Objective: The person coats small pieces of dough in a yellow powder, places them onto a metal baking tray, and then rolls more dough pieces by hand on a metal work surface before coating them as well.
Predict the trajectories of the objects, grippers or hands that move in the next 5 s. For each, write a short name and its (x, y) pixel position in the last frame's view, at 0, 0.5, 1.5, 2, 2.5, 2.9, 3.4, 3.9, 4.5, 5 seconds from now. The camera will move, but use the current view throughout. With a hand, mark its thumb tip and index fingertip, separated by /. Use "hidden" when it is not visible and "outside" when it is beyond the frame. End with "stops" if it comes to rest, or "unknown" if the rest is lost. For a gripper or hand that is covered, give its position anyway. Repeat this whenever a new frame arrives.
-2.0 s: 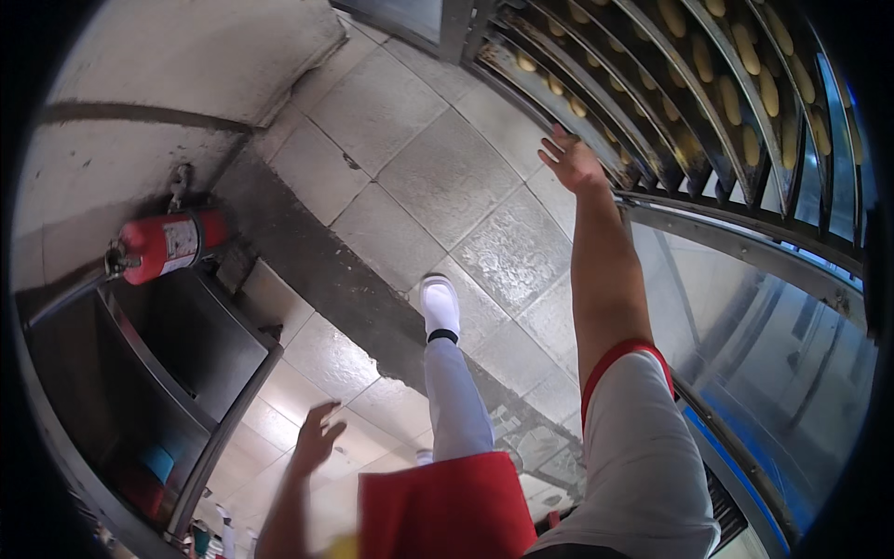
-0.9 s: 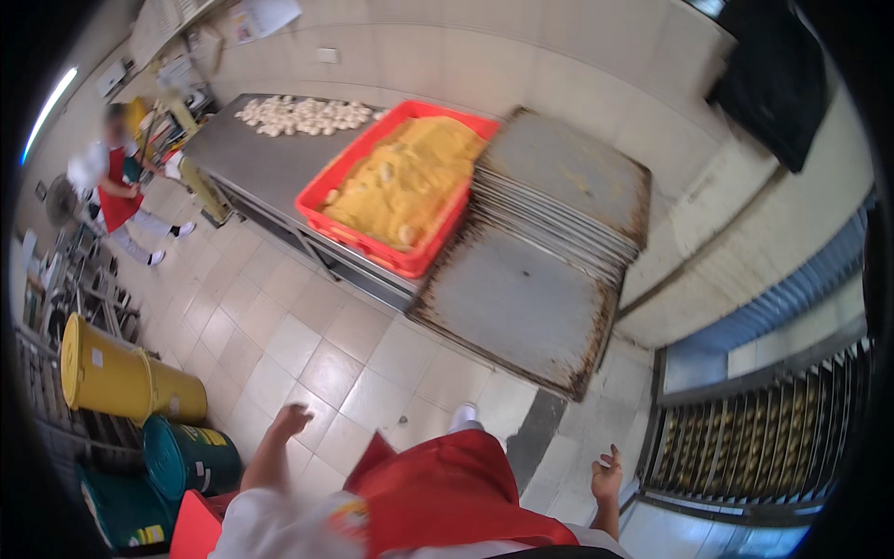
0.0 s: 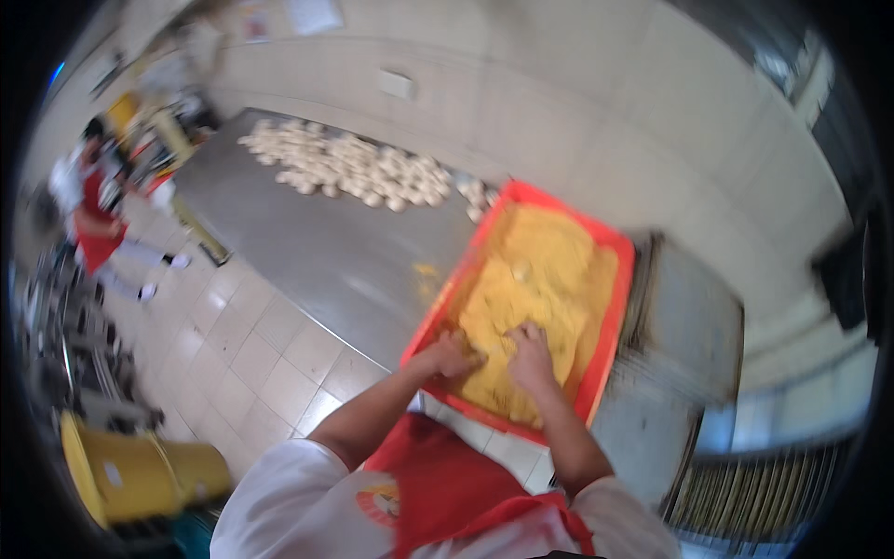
handful of oval dough pieces: hidden hidden (478, 305) (467, 353) (471, 332) (600, 389) (610, 389) (637, 402) (650, 403) (627, 397)
handful of oval dough pieces: hidden hidden (520, 417) (534, 381) (625, 395) (648, 406) (636, 396) (663, 410) (678, 414) (665, 411)
left hand: (486, 361)/(459, 329) (536, 309)/(536, 298) (487, 312)/(480, 298) (476, 345)/(465, 337) (478, 336)/(463, 325) (600, 379)/(598, 369) (613, 384)/(602, 376) (641, 404)/(639, 390) (644, 405)/(648, 391) (607, 376)/(607, 363)
right hand: (510, 346)/(512, 323) (542, 326)/(553, 315) (518, 421)/(521, 412) (525, 386)/(538, 383) (621, 395)/(623, 387) (643, 408)/(643, 403) (631, 396)/(635, 388) (659, 413)/(664, 407) (670, 422)/(681, 406) (650, 411)/(654, 400)

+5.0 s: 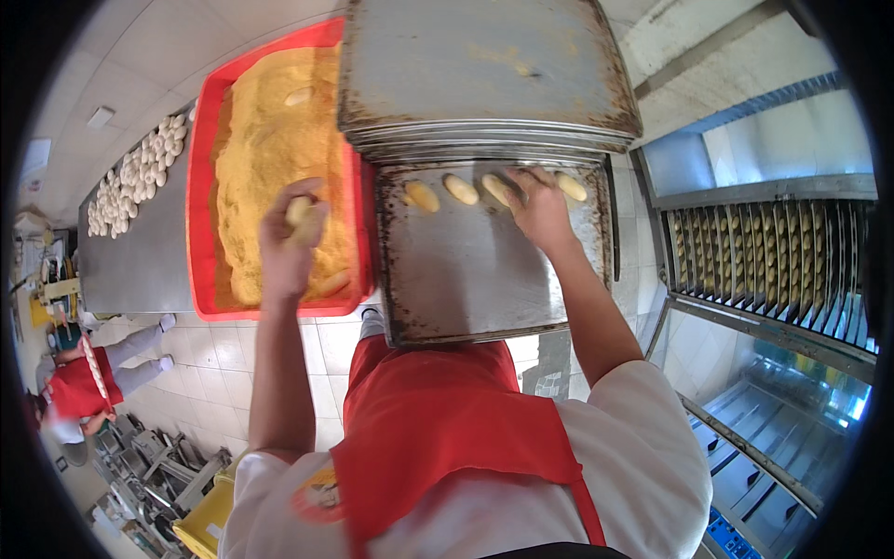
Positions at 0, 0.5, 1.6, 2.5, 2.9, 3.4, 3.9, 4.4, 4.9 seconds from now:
handful of oval dough pieces: hidden hidden (243, 221) (206, 221) (246, 242) (432, 252) (484, 239) (493, 241) (472, 246)
handful of oval dough pieces: hidden hidden (258, 200) (282, 253) (307, 245) (496, 240) (557, 231) (578, 231) (569, 240)
left hand: (323, 208)/(322, 189) (244, 174)/(238, 152) (241, 236)/(244, 217) (187, 207)/(200, 206) (242, 245)/(245, 235) (435, 254)/(429, 242) (499, 239)/(495, 221) (514, 249)/(516, 222) (235, 246)/(242, 234)
right hand: (509, 193)/(508, 175) (295, 177)/(328, 133) (275, 215)/(281, 179) (304, 253)/(300, 230) (328, 218)/(333, 209) (490, 247)/(502, 228) (542, 241)/(555, 216) (571, 238)/(580, 215) (567, 238)/(570, 221)

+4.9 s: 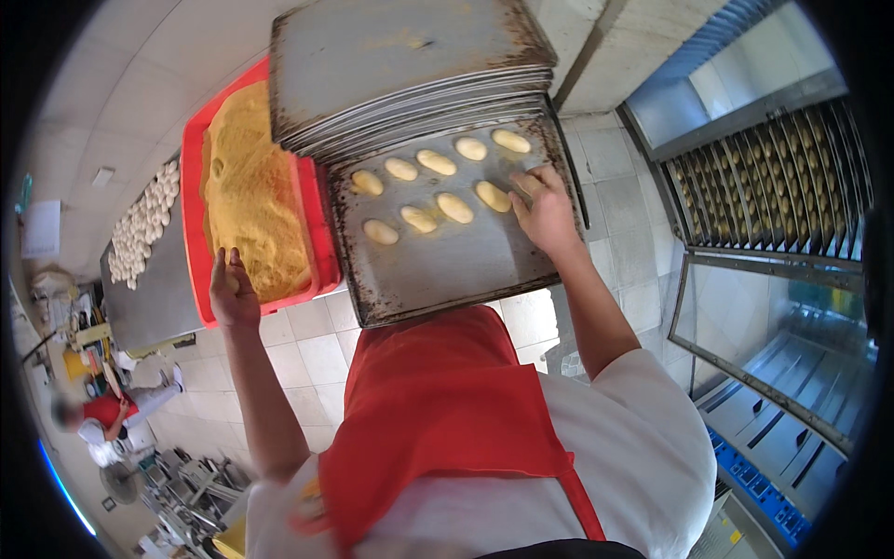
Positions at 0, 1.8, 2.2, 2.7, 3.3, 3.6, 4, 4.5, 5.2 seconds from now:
handful of oval dough pieces: hidden (218, 207) (240, 223) (221, 196) (201, 215) (243, 257) (214, 277) (389, 280) (461, 255)
handful of oval dough pieces: hidden (241, 156) (258, 173) (278, 194) (247, 216) (272, 213) (267, 202) (448, 249) (508, 245)
left hand: (218, 257)/(225, 247) (206, 179)/(219, 168) (226, 191)/(242, 186) (213, 195)/(220, 183) (203, 210)/(206, 206) (243, 262)/(240, 259) (206, 266)/(213, 258) (392, 279)/(386, 278) (464, 257)/(455, 245)
right hand: (518, 194)/(515, 175) (235, 176)/(241, 158) (231, 191)/(245, 172) (275, 207)/(279, 188) (254, 221)/(250, 208) (266, 226)/(272, 210) (266, 213)/(273, 203) (438, 260)/(443, 239) (504, 253)/(513, 233)

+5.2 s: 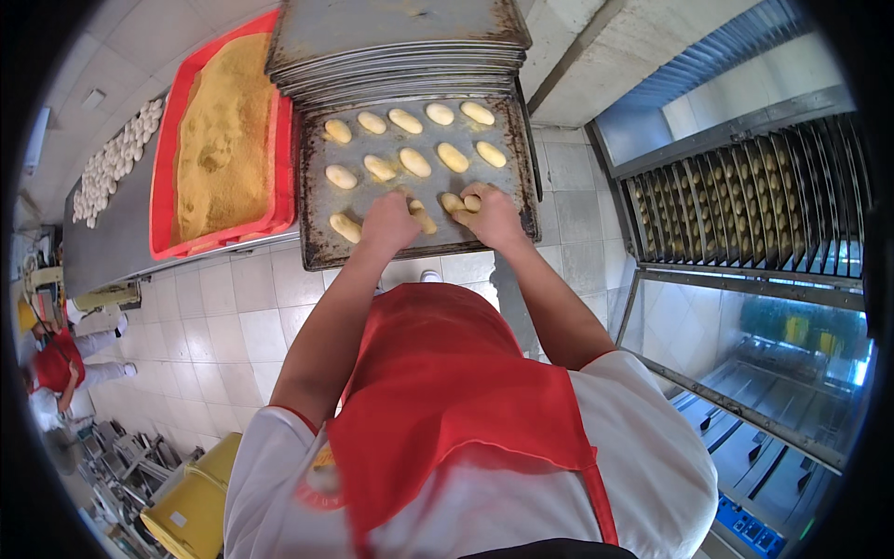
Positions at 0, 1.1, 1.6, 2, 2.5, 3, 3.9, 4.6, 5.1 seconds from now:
metal baking tray: (416, 175) (416, 175) (416, 175) (416, 175) (416, 175) (419, 171) (650, 236) (601, 223) (609, 221)
handful of oval dough pieces: (412, 212) (368, 224) stops
handful of oval dough pieces: (460, 205) (461, 196) (461, 208) (456, 209) (586, 260) stops
left hand: (415, 213)/(408, 203) (334, 199)/(328, 183) (348, 247)/(336, 229) (328, 264)/(324, 242) (314, 256)/(313, 245) (314, 241)/(311, 226) (563, 294)/(559, 264) (556, 210)/(560, 198) (577, 191)/(581, 183)
right hand: (454, 213)/(465, 196) (463, 210)/(460, 191) (388, 222)/(387, 204) (429, 214)/(435, 197) (478, 196)/(493, 181) (545, 211)/(541, 205) (650, 308)/(644, 301) (587, 260)/(582, 258) (589, 248)/(585, 246)

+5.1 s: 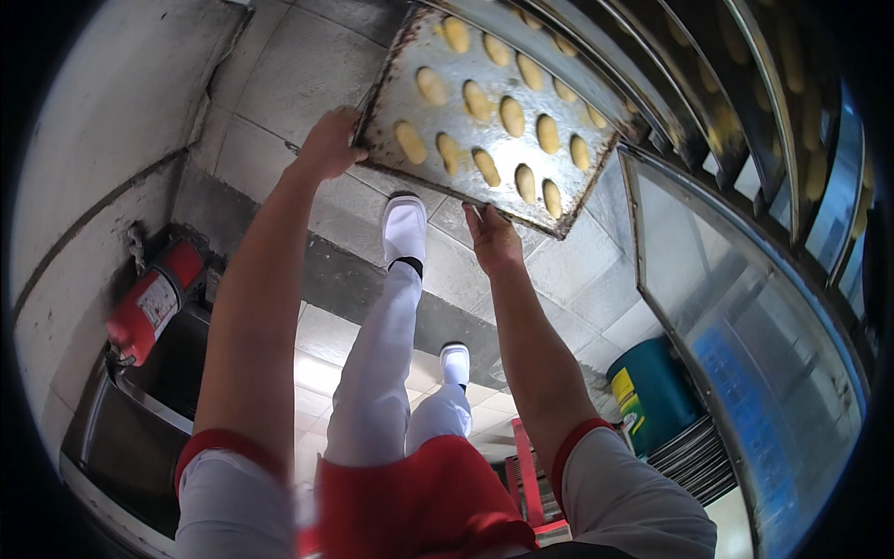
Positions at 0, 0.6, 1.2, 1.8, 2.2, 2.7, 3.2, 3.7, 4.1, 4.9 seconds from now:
metal baking tray: (496, 119) (526, 46) (553, 33) hidden hidden hidden hidden hidden hidden hidden
clear steel-framed cabinet door: (747, 335) (747, 335) (747, 335) (823, 360) hidden hidden hidden hidden hidden hidden
left hand: (363, 151)/(360, 122) (307, 277)/(295, 264) (322, 357)/(313, 348) (343, 377)/(330, 365) (350, 460)/(337, 443) outside (139, 517)/(126, 494) unknown
right hand: (489, 206)/(485, 196) (541, 102)/(539, 93) (535, 74)/(534, 62) (744, 473)/(747, 471) (725, 508)/(735, 493) outside unknown

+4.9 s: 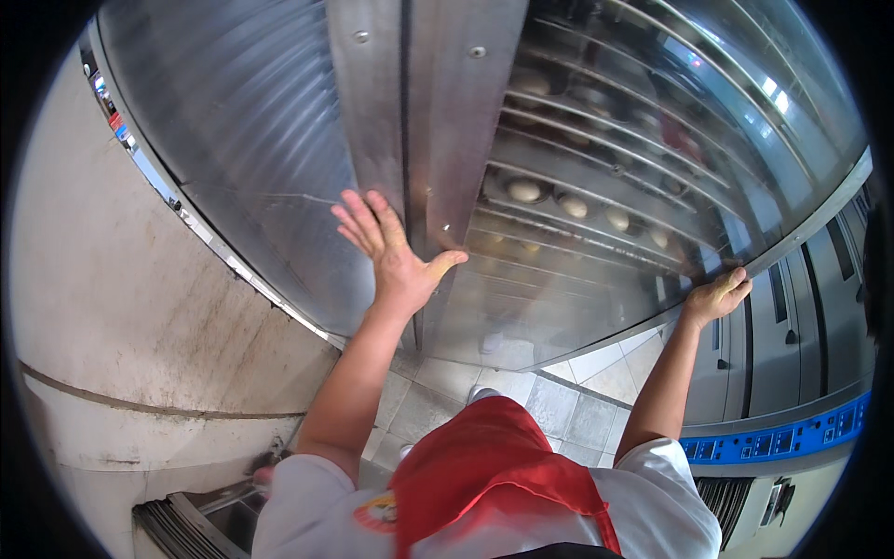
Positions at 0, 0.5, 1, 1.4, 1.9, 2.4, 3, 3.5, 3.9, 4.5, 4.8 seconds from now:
tall steel tray cabinet: (489, 189) (496, 182) (486, 142) (460, 125) (430, 133) (432, 150) (523, 184) (633, 160) (700, 156) (626, 96) (665, 58)
left hand: (464, 254)/(366, 193) (494, 252)/(406, 199) (549, 242)/(492, 198) (516, 257)/(477, 214) (230, 258)/(207, 254) (212, 231)/(229, 214) (192, 286)/(205, 269) (205, 327)/(208, 300) unknown
right hand: (741, 272)/(735, 268) (749, 247)/(737, 242) (749, 213)/(745, 209) (738, 187)/(735, 189) (715, 181)/(728, 176) (697, 142)/(732, 131) (664, 121)/(706, 112) (686, 112)/(720, 96) (691, 128)/(715, 107) (694, 139)/(684, 116) (673, 142)/(668, 115)

